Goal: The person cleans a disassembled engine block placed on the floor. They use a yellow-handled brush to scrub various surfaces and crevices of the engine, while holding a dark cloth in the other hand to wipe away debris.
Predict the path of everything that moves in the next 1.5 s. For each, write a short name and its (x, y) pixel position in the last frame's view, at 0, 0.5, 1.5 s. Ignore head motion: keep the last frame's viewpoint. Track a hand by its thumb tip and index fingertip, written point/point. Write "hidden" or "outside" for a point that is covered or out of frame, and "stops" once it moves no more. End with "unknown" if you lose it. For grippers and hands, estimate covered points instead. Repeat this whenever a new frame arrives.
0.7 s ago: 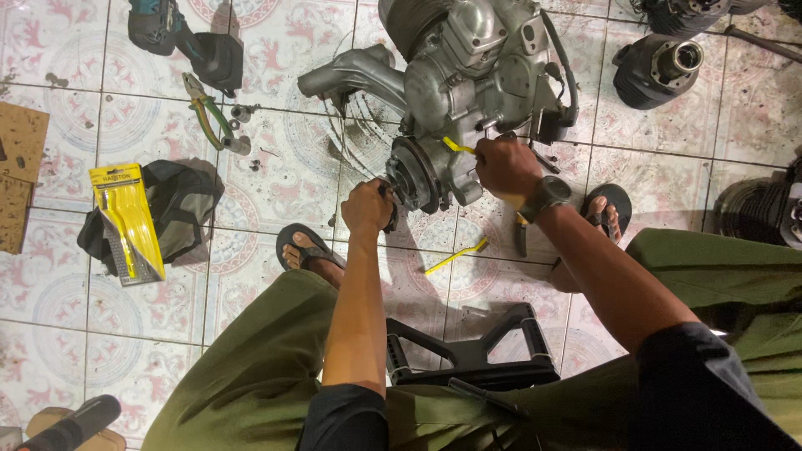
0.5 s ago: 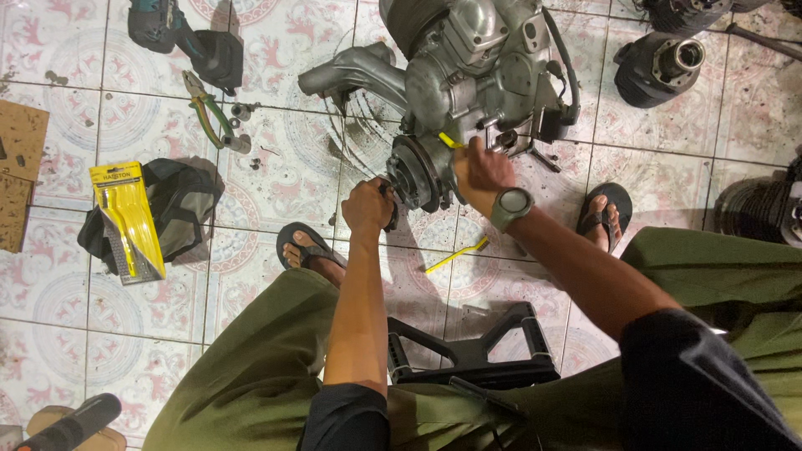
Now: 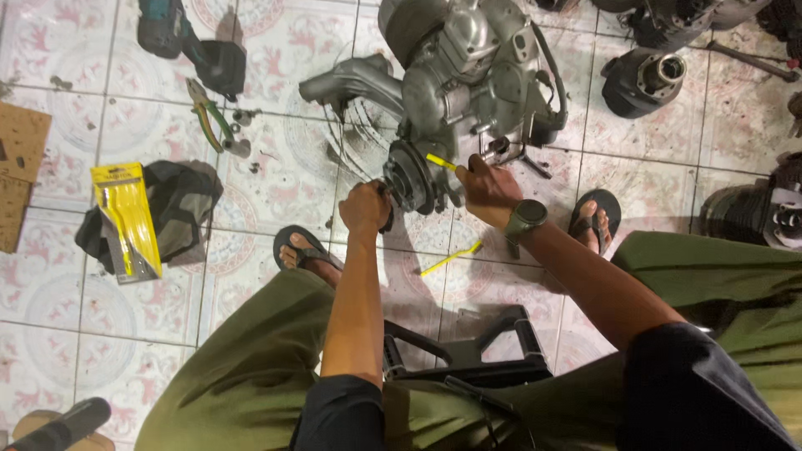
right hand: (460, 180)/(458, 173) (463, 174)/(465, 176) (467, 203)/(458, 192)

